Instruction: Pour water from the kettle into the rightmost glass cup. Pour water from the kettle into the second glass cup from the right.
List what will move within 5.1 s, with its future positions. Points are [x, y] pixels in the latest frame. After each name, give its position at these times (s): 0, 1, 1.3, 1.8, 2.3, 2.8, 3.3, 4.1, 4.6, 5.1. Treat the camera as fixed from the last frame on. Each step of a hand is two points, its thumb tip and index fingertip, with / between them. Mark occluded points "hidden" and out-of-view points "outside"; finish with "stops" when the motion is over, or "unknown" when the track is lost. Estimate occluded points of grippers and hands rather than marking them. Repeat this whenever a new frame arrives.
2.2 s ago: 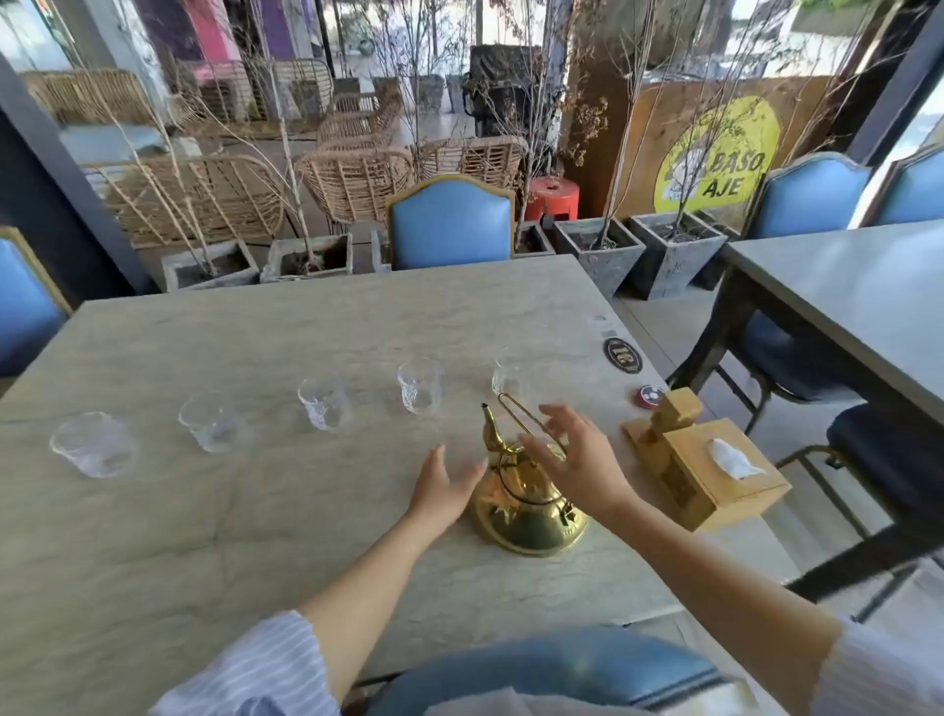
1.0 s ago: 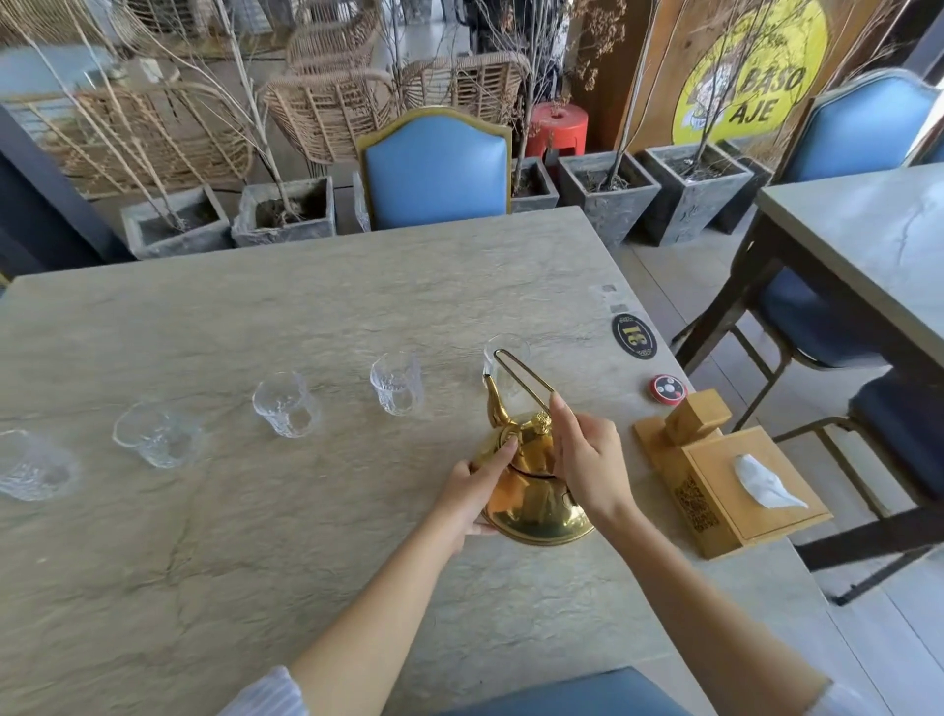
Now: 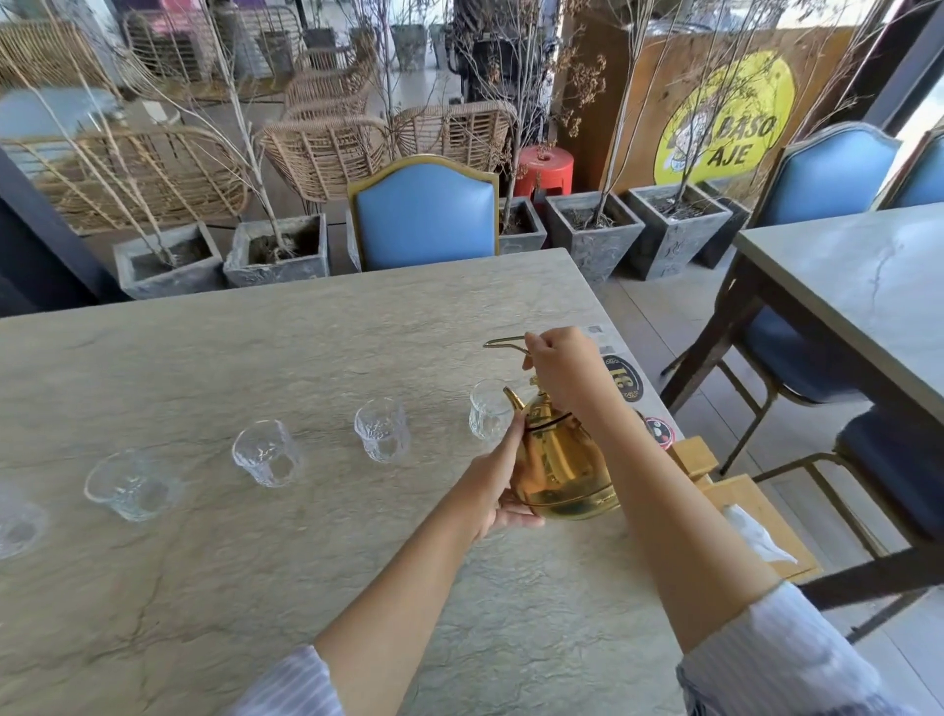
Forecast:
golden kettle: [562, 462] [601, 452] [608, 453] [596, 459] [566, 481] [516, 494] [448, 505] [450, 485] [455, 478] [462, 469]
left hand: [527, 413]/[544, 467] [554, 395]/[587, 458] [560, 393]/[593, 455] [555, 409]/[584, 471] [544, 427]/[545, 464] [492, 438]/[484, 469] [421, 454]/[432, 493] [407, 435]/[445, 484] [406, 429]/[454, 474] [414, 421]/[461, 468]
right hand: [531, 331]/[529, 371] [558, 302]/[551, 339] [560, 291]/[555, 333] [555, 309]/[558, 343] [566, 356]/[555, 383] [506, 369]/[494, 393] [409, 377]/[403, 405] [389, 351]/[393, 377] [390, 339]/[400, 366] [393, 318]/[411, 342]

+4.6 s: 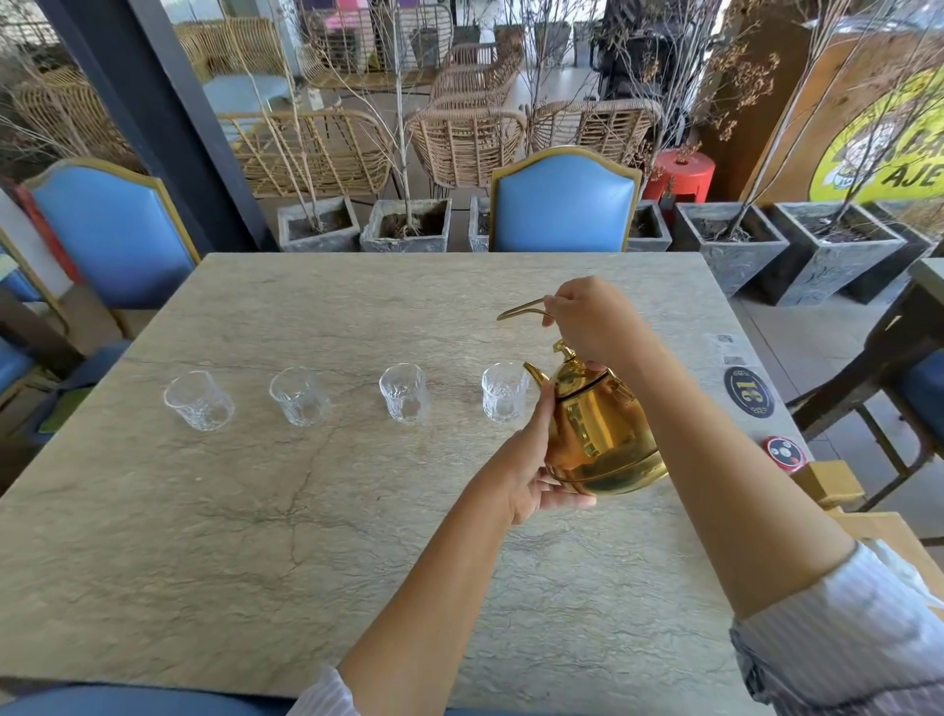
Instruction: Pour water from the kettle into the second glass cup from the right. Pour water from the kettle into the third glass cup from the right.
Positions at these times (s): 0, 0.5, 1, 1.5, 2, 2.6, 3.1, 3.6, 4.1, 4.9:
golden kettle: [597, 431] [612, 420] [614, 412] [587, 432] [559, 441] [482, 423] [473, 416] [486, 403] [494, 387] [504, 365]
left hand: [555, 382]/[583, 436] [567, 373]/[598, 427] [571, 370]/[601, 424] [554, 387]/[558, 432] [522, 393]/[523, 434] [435, 386]/[458, 431] [422, 384]/[457, 429] [434, 372]/[471, 411] [439, 355]/[483, 390] [441, 335]/[491, 370]
right hand: [554, 299]/[554, 327] [565, 279]/[571, 306] [566, 265]/[572, 295] [565, 307]/[558, 334] [537, 330]/[524, 346] [431, 313]/[429, 338] [414, 311]/[418, 336] [418, 299]/[420, 319] [423, 281]/[420, 299] [425, 244]/[425, 264]

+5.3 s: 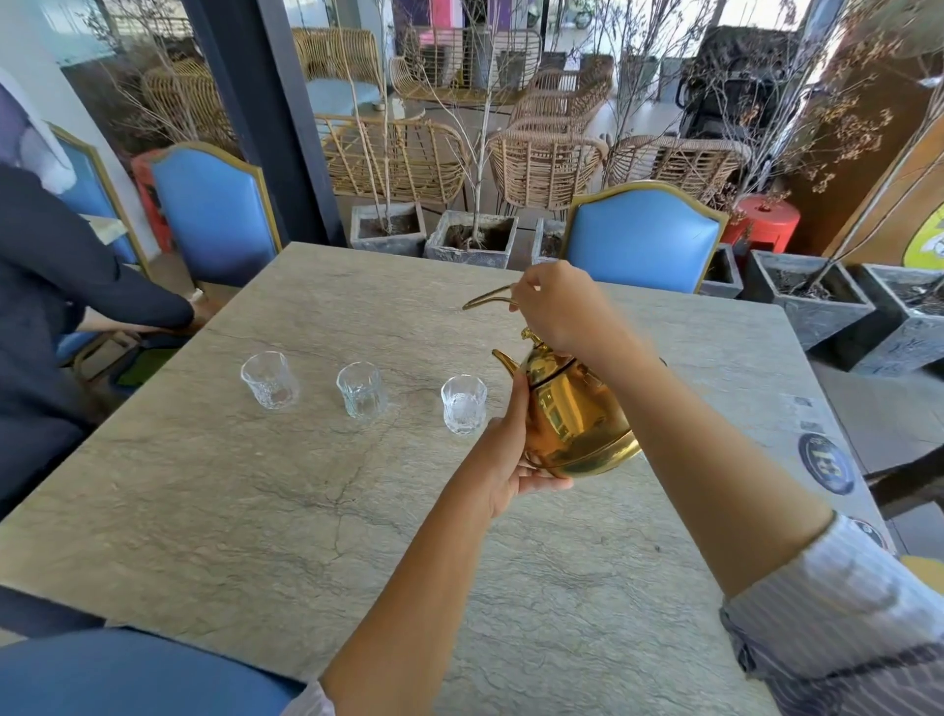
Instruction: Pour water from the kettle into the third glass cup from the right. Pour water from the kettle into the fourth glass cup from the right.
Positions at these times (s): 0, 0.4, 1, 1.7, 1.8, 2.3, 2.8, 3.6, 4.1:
golden kettle: [577, 416] [546, 433] [473, 419] [391, 402] [386, 399] [383, 380] [378, 362] [374, 374] [361, 408]
left hand: [526, 374]/[559, 423] [510, 392]/[520, 437] [440, 376]/[449, 423] [358, 363]/[385, 403] [355, 358]/[379, 399] [347, 342]/[386, 387] [332, 323]/[390, 368] [337, 339]/[384, 386] [334, 366]/[369, 416]
right hand: [524, 282]/[525, 305] [515, 311]/[507, 334] [450, 301]/[439, 321] [351, 285]/[360, 309] [347, 280]/[356, 306] [339, 257]/[352, 283] [328, 234]/[348, 259] [330, 248]/[346, 277] [337, 295]/[337, 312]

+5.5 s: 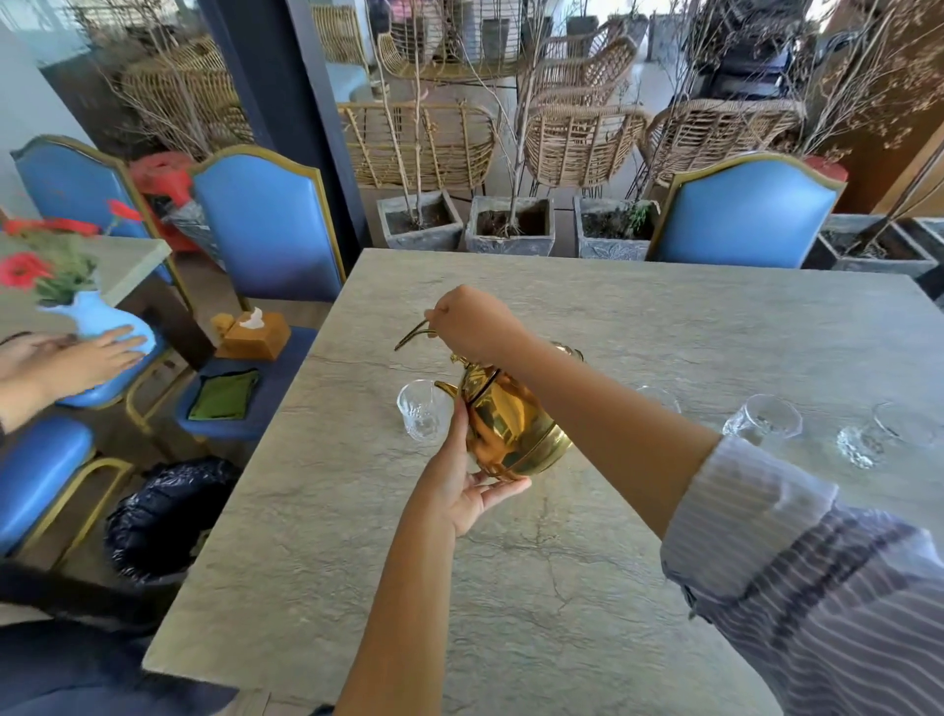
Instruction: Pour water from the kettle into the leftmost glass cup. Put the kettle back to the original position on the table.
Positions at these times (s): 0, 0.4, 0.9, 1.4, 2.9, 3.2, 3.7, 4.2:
golden kettle: [513, 421] [513, 414] [524, 398] [534, 383] [516, 427] [570, 461] [821, 565] outside
left hand: [469, 398]/[497, 426] [469, 391]/[502, 419] [477, 377]/[517, 402] [487, 367]/[528, 393] [479, 405]/[481, 428] [541, 439]/[494, 441] [783, 539]/[677, 504] outside/[853, 595]
right hand: [433, 309]/[444, 341] [428, 304]/[435, 324] [430, 280]/[437, 301] [430, 263]/[435, 283] [466, 311]/[465, 348] [538, 341]/[573, 386] [868, 448]/[926, 520] outside

